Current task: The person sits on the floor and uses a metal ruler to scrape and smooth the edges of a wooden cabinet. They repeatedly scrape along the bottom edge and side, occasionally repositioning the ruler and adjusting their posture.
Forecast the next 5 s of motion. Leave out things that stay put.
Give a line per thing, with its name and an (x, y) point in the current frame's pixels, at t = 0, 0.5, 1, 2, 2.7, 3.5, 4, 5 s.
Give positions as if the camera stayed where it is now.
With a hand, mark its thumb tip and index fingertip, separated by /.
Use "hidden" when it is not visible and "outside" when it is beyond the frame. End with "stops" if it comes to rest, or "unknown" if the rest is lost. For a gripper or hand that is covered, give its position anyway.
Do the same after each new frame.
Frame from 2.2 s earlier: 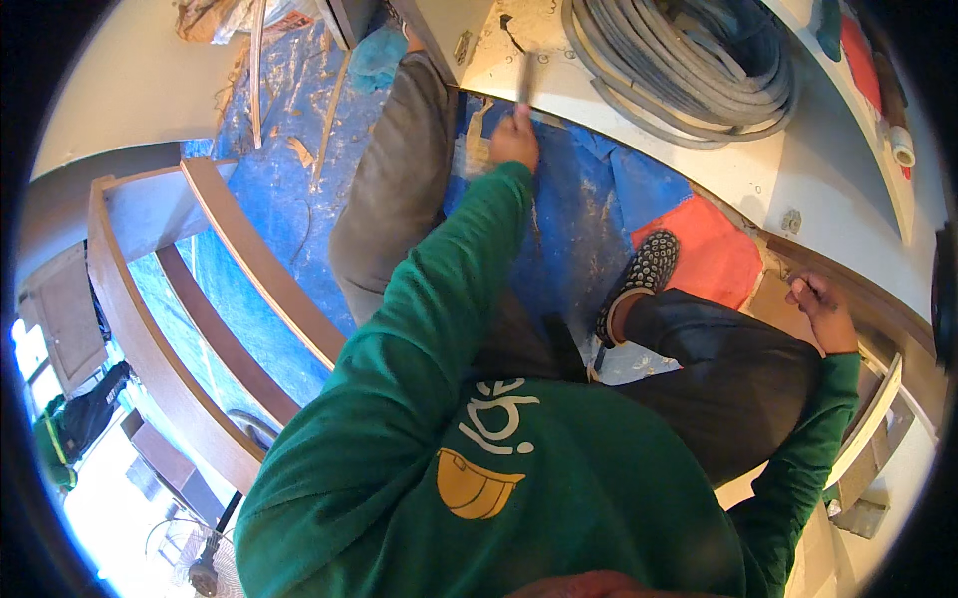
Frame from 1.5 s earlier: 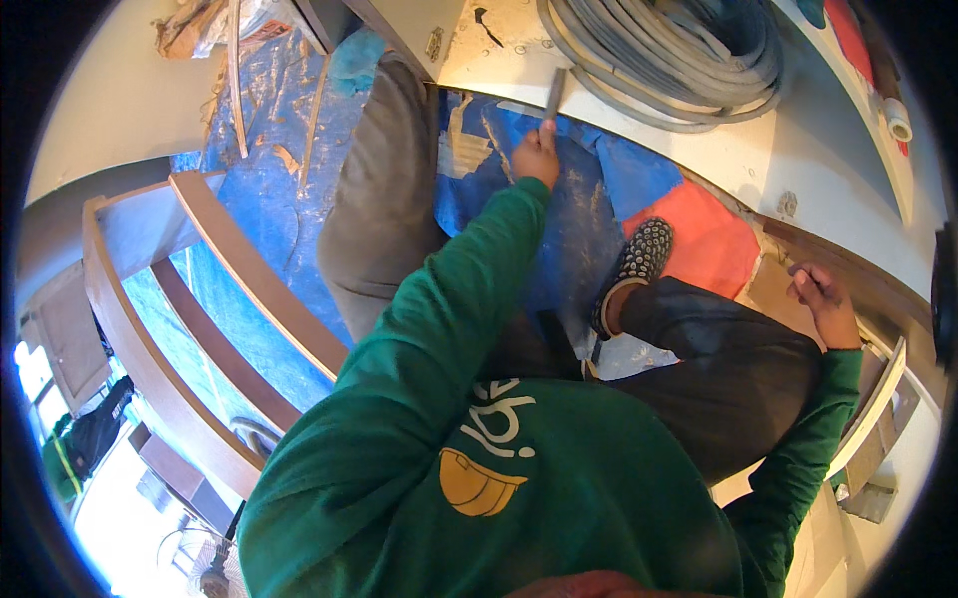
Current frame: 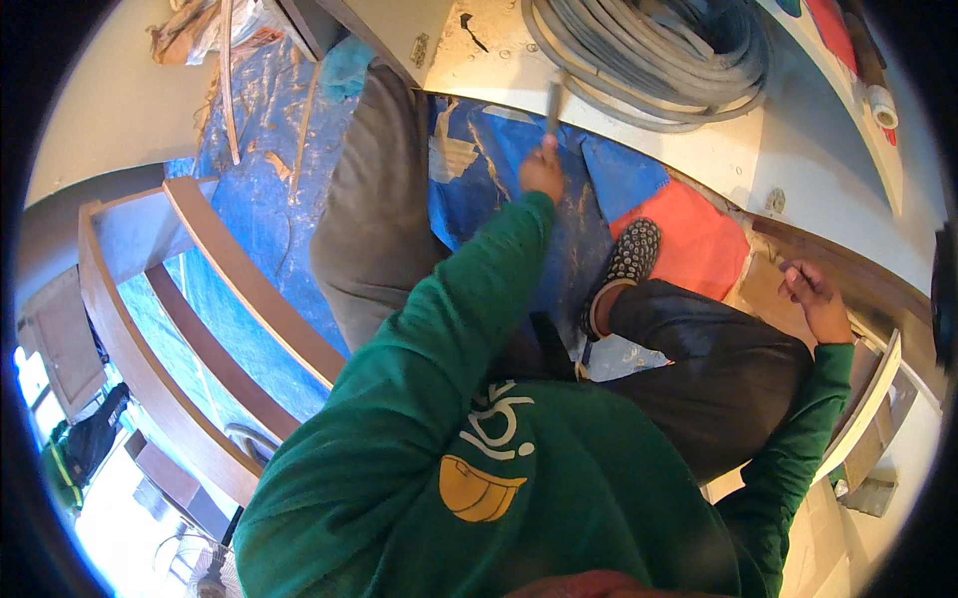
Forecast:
metal file with black handle: (552, 123) (553, 123) (569, 133) (615, 193) (892, 123) (882, 90) (867, 77) (893, 130)
left hand: (550, 137)/(548, 160) (552, 134)/(558, 158) (569, 145)/(564, 171) (624, 204)/(636, 207) (556, 208)/(545, 196) (544, 209)/(528, 202) (535, 213)/(520, 205) (556, 222)/(536, 220)
right hand: (792, 271)/(785, 272) (791, 272)/(786, 274) (789, 267)/(785, 272) (631, 296)/(644, 273) (855, 192)/(861, 192) (877, 118)/(878, 121) (863, 112)/(863, 114) unknown

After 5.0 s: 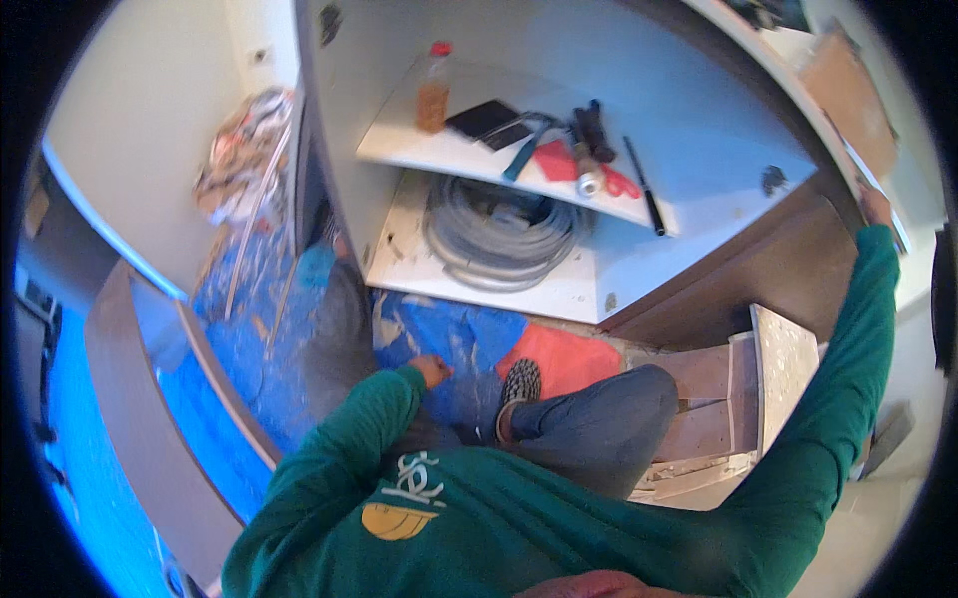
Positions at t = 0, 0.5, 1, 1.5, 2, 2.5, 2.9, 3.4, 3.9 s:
flat metal ruler: hidden hidden (885, 328) (561, 325) (515, 305) (480, 313) (389, 303) (376, 293) (482, 328)
left hand: (452, 370)/(440, 375) (451, 374)/(440, 374) (456, 344)/(446, 359) (517, 348)/(527, 324) (492, 347)/(494, 358) (482, 339)/(484, 340) (394, 302)/(390, 301) (380, 296)/(377, 296) (468, 340)/(468, 339)

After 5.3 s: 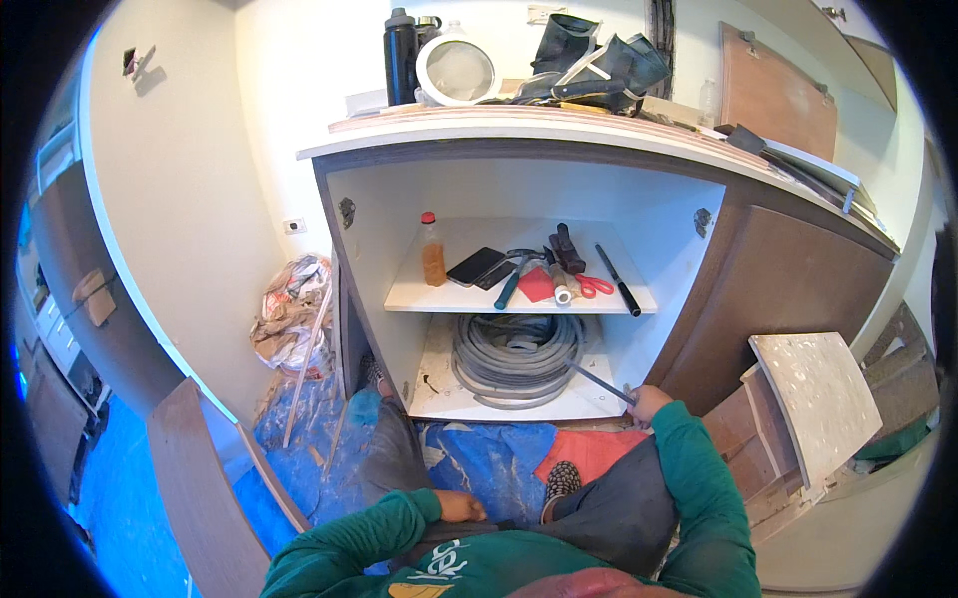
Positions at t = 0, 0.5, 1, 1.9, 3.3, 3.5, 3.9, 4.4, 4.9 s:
flat metal ruler: (617, 392) (615, 391) (623, 394) (586, 367) (441, 384) stops
left hand: (486, 516)/(483, 519) (635, 536)/(656, 496) (575, 565)/(685, 523) (507, 517)/(505, 509) (463, 453)/(458, 459) (445, 440)/(428, 440) (437, 437)/(413, 430) stops
right hand: (631, 409)/(630, 412) (640, 410)/(639, 412) (642, 412)/(645, 416) (599, 382)/(598, 380) (440, 398)/(428, 406) (439, 399)/(427, 405) (435, 398)/(426, 407) (431, 402)/(423, 408) (429, 403)/(419, 411)

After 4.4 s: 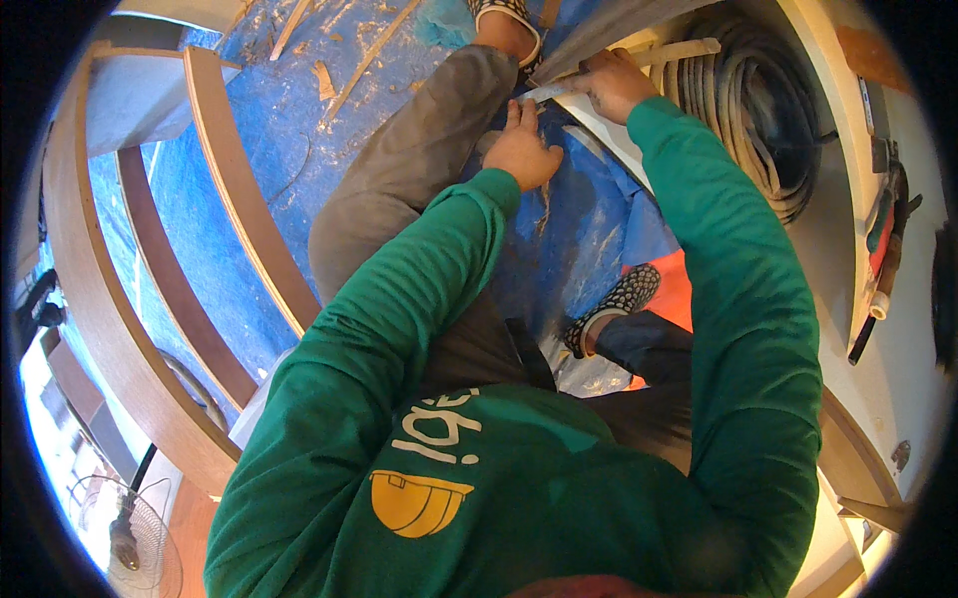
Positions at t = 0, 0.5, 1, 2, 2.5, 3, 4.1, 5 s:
flat metal ruler: (617, 73) (616, 72) (615, 73) (675, 105) (624, 80) (640, 85) (647, 92) (679, 106)
left hand: (557, 150)/(520, 103) (558, 151)/(523, 104) (558, 149)/(521, 104) (535, 127)/(522, 108) (533, 124)/(523, 109) (540, 118)/(528, 105) (537, 123)/(525, 100) (537, 115)/(527, 90)
right hand: (587, 87)/(563, 83) (580, 84)/(552, 81) (581, 90)/(550, 85) (642, 127)/(633, 130) (592, 95)/(565, 88) (606, 97)/(581, 92) (611, 111)/(596, 111) (654, 125)/(635, 122)

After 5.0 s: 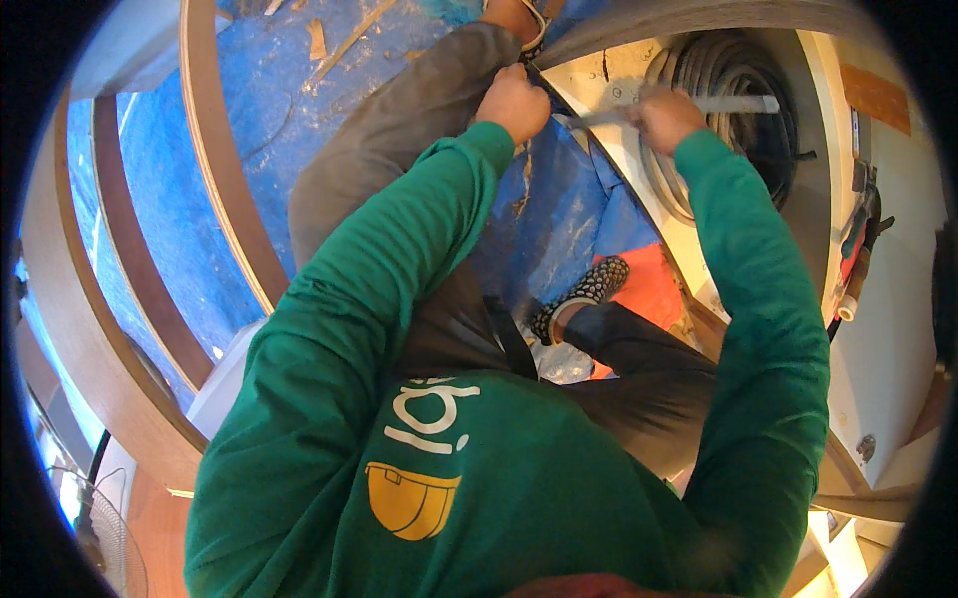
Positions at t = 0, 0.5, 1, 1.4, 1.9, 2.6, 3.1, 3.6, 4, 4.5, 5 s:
flat metal ruler: (672, 109) (682, 119) (647, 83) (706, 175) (643, 77) (655, 91) (702, 155) (656, 96) (720, 236) (750, 337) (748, 334)
left hand: (537, 98)/(527, 73) (531, 92)/(520, 69) (532, 92)/(522, 71) (533, 89)/(522, 71) (531, 84)/(515, 59) (530, 79)/(515, 57) (532, 74)/(517, 55) (530, 72)/(517, 52) (535, 75)/(524, 63) (553, 81)/(529, 83) (566, 149)/(554, 130)
right hand: (646, 123)/(626, 118) (650, 139)/(638, 140) (624, 102)/(601, 97) (675, 185)/(667, 187) (602, 86)/(581, 81) (621, 105)/(603, 100) (663, 166)/(658, 164) (625, 110)/(618, 103) (684, 245)/(682, 237) (742, 334)/(754, 307) (741, 337)/(750, 313)

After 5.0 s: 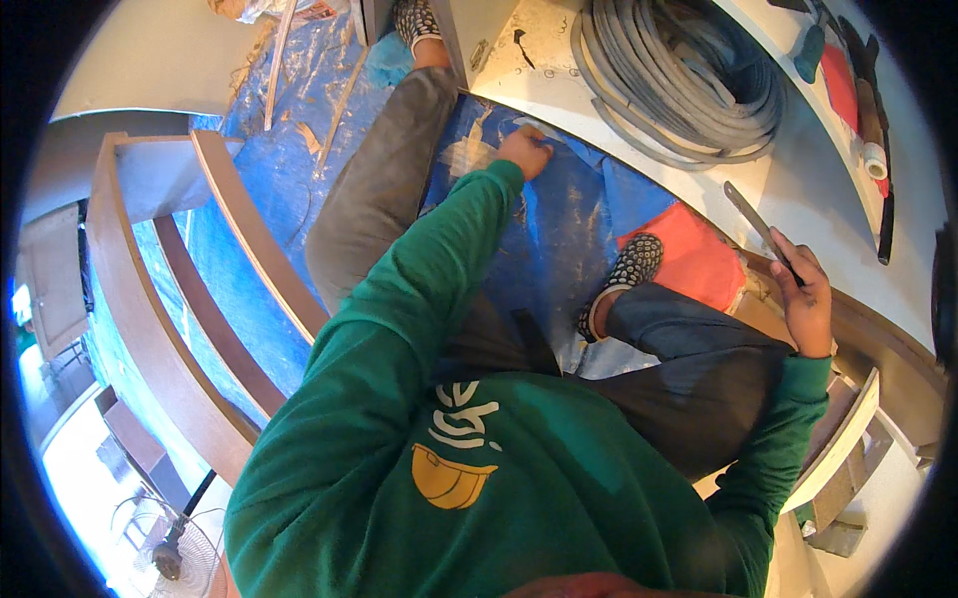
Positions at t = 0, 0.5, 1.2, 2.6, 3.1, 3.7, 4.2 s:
flat metal ruler: (784, 257) (779, 260) (784, 244) (468, 99) (481, 74) (463, 93) (461, 95)
left hand: (542, 146)/(528, 134) (522, 115)/(475, 95) (539, 122)/(502, 99) (476, 106)/(464, 112) (485, 76)/(470, 80) (470, 88)/(459, 93) (466, 97)/(454, 102)
right hand: (777, 265)/(777, 230) (774, 267)/(770, 236) (779, 249)/(778, 223) (754, 277)/(748, 262) (751, 283)/(748, 269) stops

